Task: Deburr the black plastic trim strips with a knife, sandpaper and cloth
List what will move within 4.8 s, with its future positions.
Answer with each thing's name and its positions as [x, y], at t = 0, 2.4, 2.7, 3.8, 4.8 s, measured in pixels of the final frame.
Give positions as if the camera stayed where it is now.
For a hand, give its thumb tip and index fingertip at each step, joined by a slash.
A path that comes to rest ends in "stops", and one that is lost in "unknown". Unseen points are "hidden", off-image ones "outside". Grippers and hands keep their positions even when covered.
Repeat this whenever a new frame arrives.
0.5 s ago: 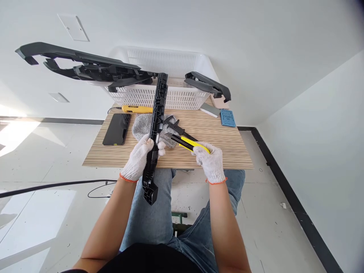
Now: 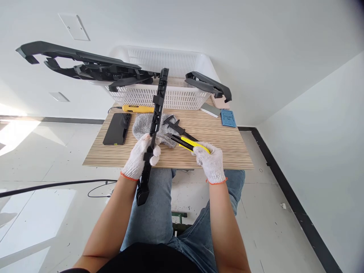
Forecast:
black plastic trim strip: [154, 135] [158, 131] [161, 133] [163, 135] [163, 136]
left hand: [152, 134]/[153, 143] [158, 136]/[166, 141] [166, 154]/[171, 140] [167, 146]/[171, 147] [167, 147]/[165, 149]

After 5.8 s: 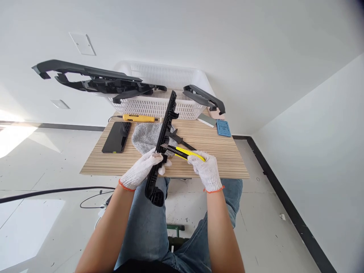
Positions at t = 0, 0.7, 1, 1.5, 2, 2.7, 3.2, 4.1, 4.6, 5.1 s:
black plastic trim strip: [162, 146] [160, 148] [158, 151] [154, 162] [151, 172] [155, 180] [153, 182] [150, 176] [153, 175] [156, 174]
yellow and black utility knife: [184, 153] [188, 149] [187, 151] [186, 152] [188, 153] [189, 152] [190, 151] [187, 157] [182, 165] [179, 171]
left hand: [167, 156]/[164, 159] [165, 156]/[168, 157] [165, 153]/[168, 157] [155, 144]/[167, 154] [147, 139]/[162, 162] [166, 164]/[164, 157] [167, 160]/[167, 161] [159, 143]/[162, 162] unknown
right hand: [186, 156]/[186, 155] [190, 153]/[191, 152] [188, 155]/[188, 153] [189, 156]/[188, 154] [189, 157]/[188, 155] [191, 156]/[191, 155] [192, 156]/[191, 155] [190, 159]/[188, 157] [181, 170]/[182, 162] [181, 174]/[181, 165]

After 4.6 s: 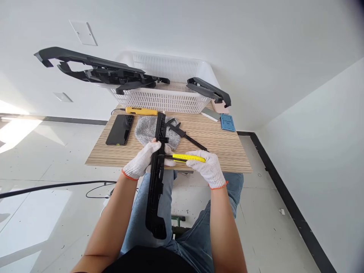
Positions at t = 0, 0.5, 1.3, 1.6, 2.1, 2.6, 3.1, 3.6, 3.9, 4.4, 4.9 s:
black plastic trim strip: [156, 168] [158, 167] [151, 173] [151, 174] [150, 175] [149, 177] [149, 178] [148, 189] [148, 190] [145, 193] [148, 195]
yellow and black utility knife: [184, 158] [181, 164] [181, 160] [179, 165] [178, 163] [179, 159] [189, 150] stops
right hand: [183, 163]/[184, 156] [183, 167]/[183, 158] [182, 164]/[181, 160] [182, 168]/[181, 162] [182, 163]/[181, 159] [181, 161]/[180, 158] [193, 152]/[191, 153] [192, 148]/[190, 150] [191, 150]/[189, 150] stops

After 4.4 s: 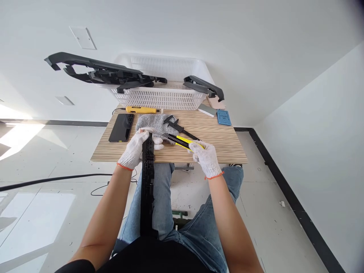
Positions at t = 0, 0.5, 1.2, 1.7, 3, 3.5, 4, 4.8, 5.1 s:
yellow and black utility knife: [185, 142] [185, 143] [183, 144] [176, 144] [176, 144] [174, 146] [181, 137] [174, 143] [180, 134]
left hand: [153, 130]/[152, 131] [163, 149]/[159, 133] [146, 128]/[155, 131] [142, 123]/[159, 129] [141, 123]/[161, 133] [146, 124]/[164, 132] [143, 124]/[160, 134] stops
right hand: [187, 143]/[187, 147] [187, 144]/[186, 146] [184, 148]/[183, 147] [175, 147]/[176, 146] [178, 145]/[178, 143] [177, 147]/[178, 144] [176, 145]/[178, 141] [175, 146]/[176, 144] [176, 142]/[177, 142]

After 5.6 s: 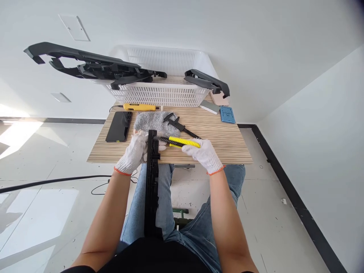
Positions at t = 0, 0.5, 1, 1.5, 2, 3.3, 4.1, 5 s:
yellow and black utility knife: [180, 142] [176, 149] [179, 144] [179, 144] [175, 149] [173, 149] hidden [176, 140]

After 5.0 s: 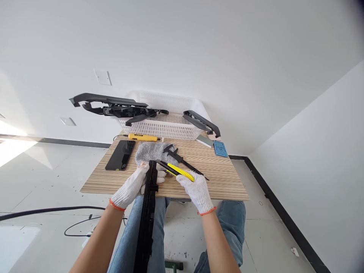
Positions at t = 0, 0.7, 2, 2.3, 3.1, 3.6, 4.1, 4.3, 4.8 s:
black plastic trim strip: [147, 221] [146, 221] hidden [146, 207] [147, 205] [145, 227] [146, 226] [147, 226] [150, 223]
left hand: [150, 163]/[161, 167] [156, 168]/[161, 170] unknown

